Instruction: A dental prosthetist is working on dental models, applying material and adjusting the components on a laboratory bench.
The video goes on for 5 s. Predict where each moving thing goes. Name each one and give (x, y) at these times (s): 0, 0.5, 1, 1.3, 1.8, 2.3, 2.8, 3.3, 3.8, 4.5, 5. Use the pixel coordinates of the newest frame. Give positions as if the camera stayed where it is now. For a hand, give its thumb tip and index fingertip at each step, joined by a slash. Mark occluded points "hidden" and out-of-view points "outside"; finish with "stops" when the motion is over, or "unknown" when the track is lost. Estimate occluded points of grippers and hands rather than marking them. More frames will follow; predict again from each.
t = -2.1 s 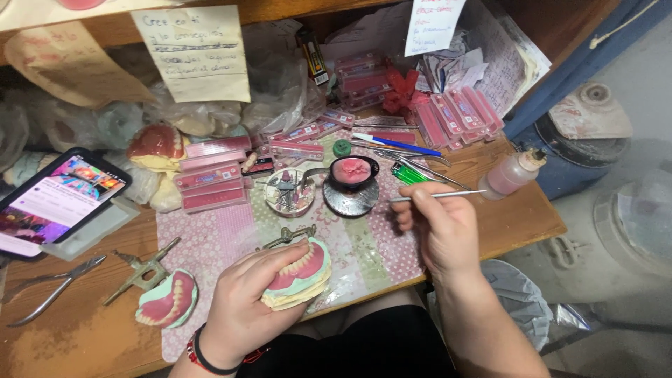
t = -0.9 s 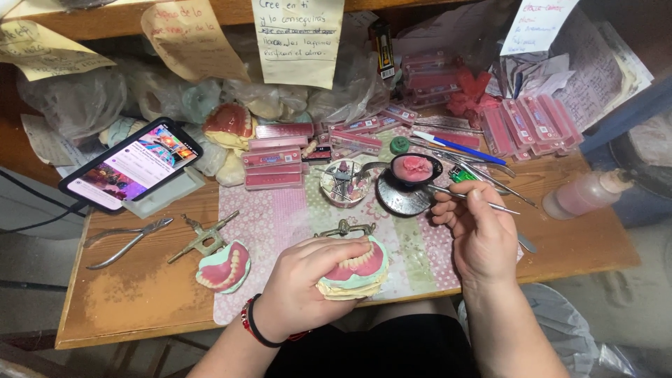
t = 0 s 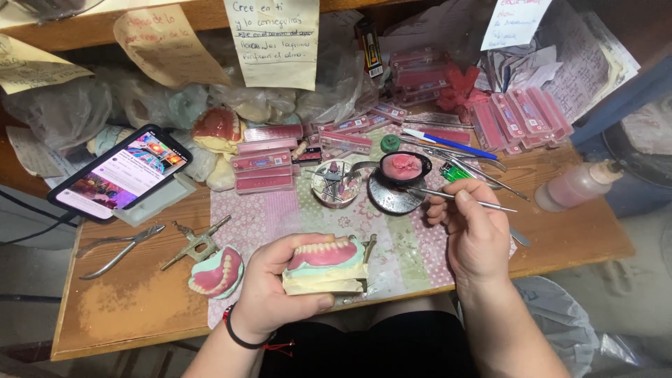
wax denture on plaster cast with metal hinge: (327, 265) (345, 264) (349, 266) stops
left hand: (334, 301)/(327, 239) (363, 289)/(358, 249) (353, 280)/(365, 252) (351, 278)/(365, 250) (360, 280)/(365, 249) (354, 279)/(367, 249) (356, 277)/(366, 249) (351, 278)/(367, 249) (362, 279)/(367, 250) stops

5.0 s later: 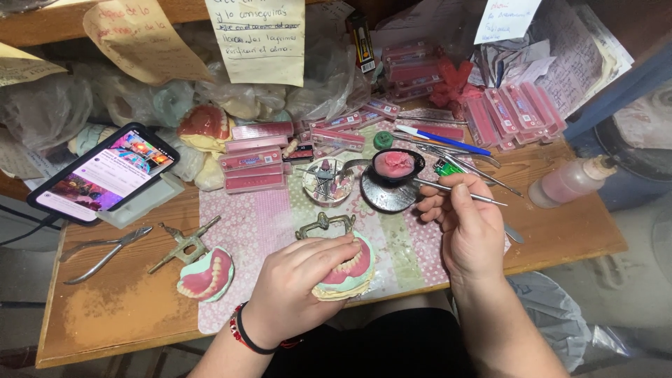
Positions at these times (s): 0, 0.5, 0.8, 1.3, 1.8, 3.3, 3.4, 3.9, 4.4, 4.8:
double-ended metal wax spatula: (458, 192) (458, 193) (461, 198) (455, 191) (456, 191) (456, 196) (456, 196) (415, 287) (410, 306) (435, 295)
left hand: (349, 279)/(358, 250) (349, 279)/(358, 250) (346, 279)/(357, 250) (350, 281)/(358, 250) (351, 280)/(358, 250) (355, 292)/(352, 253) (353, 291)/(351, 254) (346, 292)/(342, 250) (341, 292)/(342, 250) (340, 292)/(341, 250)
right hand: (458, 183)/(445, 183) (458, 183)/(445, 183) (462, 191)/(448, 191) (463, 186)/(450, 185) (463, 187)/(450, 186) (462, 190)/(449, 187) (466, 193)/(453, 187) (427, 295)/(410, 283) (413, 313)/(398, 305) (428, 297)/(419, 292)

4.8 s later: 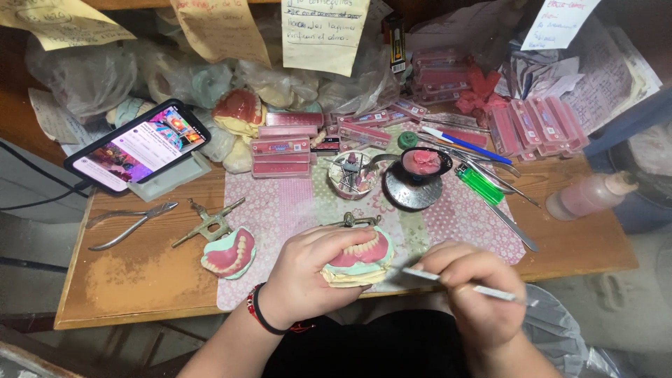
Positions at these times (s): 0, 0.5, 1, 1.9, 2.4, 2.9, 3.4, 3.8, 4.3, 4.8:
double-ended metal wax spatula: (462, 285) (485, 189) (483, 191) (458, 278) (431, 301) (434, 295) (487, 230) (482, 190) (467, 236) (432, 267)
left hand: (363, 278)/(369, 236) (368, 282)/(370, 237) (371, 282)/(371, 235) (374, 287)/(373, 243) (371, 289)/(374, 242) (366, 288)/(373, 242) (366, 289)/(371, 242) (364, 287)/(371, 241) (365, 286)/(371, 239) (361, 284)/(372, 240)
right hand: (455, 286)/(446, 281) (496, 181)/(482, 183) (493, 183)/(480, 184) (470, 283)/(452, 276) (437, 312)/(413, 297) (438, 302)/(417, 291) (491, 226)/(476, 225) (495, 180)/(476, 183) (479, 231)/(459, 232) (442, 272)/(423, 266)

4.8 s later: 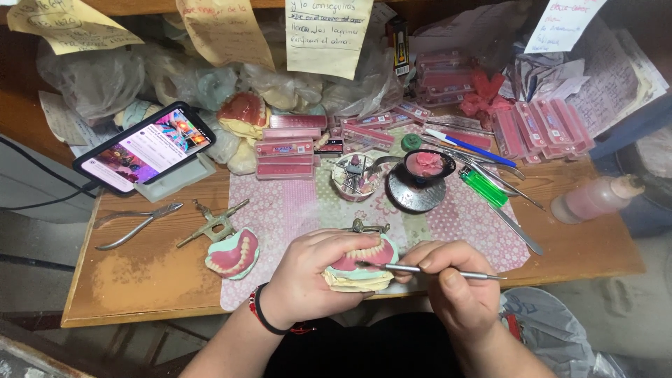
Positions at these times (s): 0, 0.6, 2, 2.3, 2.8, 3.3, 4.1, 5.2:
wax denture on plaster cast with metal hinge: (361, 260) (361, 261) (355, 268) (356, 268) (355, 269) (353, 269) (352, 278) (356, 283)
double-ended metal wax spatula: (435, 271) (436, 268) (455, 258) (456, 256) (488, 188) (501, 196) (459, 254) (466, 237)
left hand: (363, 286)/(375, 243) (373, 291)/(374, 243) (367, 307)/(367, 247) (368, 307)/(368, 247) (365, 307)/(365, 245) (358, 311)/(361, 247) (360, 318)/(363, 257) (367, 319)/(371, 264)
right hand: (445, 276)/(426, 269) (455, 266)/(438, 266) (473, 254)/(455, 254) (471, 253)/(454, 252) (505, 179)/(486, 181) (515, 189)/(496, 188) (475, 246)/(457, 246) (473, 238)/(458, 229)

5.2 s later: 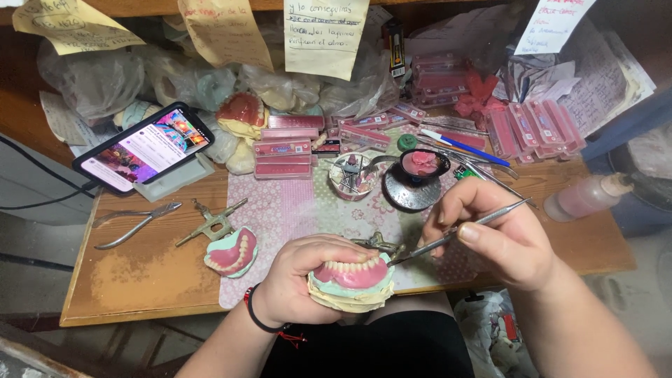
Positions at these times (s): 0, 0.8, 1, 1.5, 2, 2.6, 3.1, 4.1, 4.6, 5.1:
wax denture on plaster cast with metal hinge: (352, 277) (359, 272) (360, 280) (361, 291) (367, 283) (366, 272) (371, 245) (368, 242) stops
double-ended metal wax spatula: (458, 231) (427, 271) (419, 277) (411, 278) (426, 270) (488, 228) (486, 191) (437, 268) (457, 269) (480, 185)
left hand: (362, 312)/(366, 259) (370, 295)/(373, 251) (373, 303)/(372, 257) (358, 315)/(359, 275) (372, 310)/(359, 264) (374, 294)/(362, 261) (380, 269)/(367, 235) (369, 260)/(364, 232) (370, 264)/(362, 230) (375, 259)/(362, 227)
right hand: (465, 232)/(450, 224) (390, 321)/(412, 282) (382, 314)/(409, 286) (384, 322)/(406, 298) (394, 313)/(419, 286) (481, 237)/(471, 202) (499, 187)/(487, 184) (446, 274)/(432, 267) (459, 271)/(453, 266) (496, 177)/(485, 180)

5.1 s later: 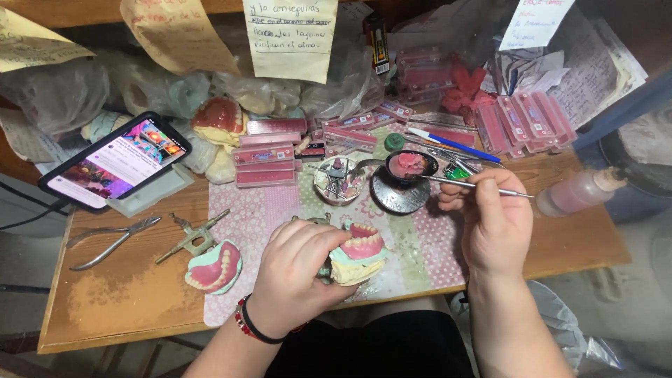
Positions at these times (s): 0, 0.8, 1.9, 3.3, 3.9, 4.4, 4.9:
wax denture on plaster cast with metal hinge: (354, 252) (355, 253) (359, 260) (357, 264) (355, 266) (346, 260) (346, 262)
double-ended metal wax spatula: (470, 186) (440, 267) (476, 187) (454, 259) (449, 250) (480, 220) (477, 191)
left hand: (364, 270)/(348, 238) (356, 275)/(350, 239) (368, 282)/(352, 241) (365, 292)/(350, 244) (364, 299)/(344, 246) (353, 281)/(341, 247) (344, 305)/(339, 252)
right hand: (487, 178)/(475, 181) (449, 269)/(436, 264) (493, 180)/(475, 181) (477, 255)/(460, 254) (474, 243)/(457, 243) (496, 226)/(485, 216) (486, 184)/(474, 185)

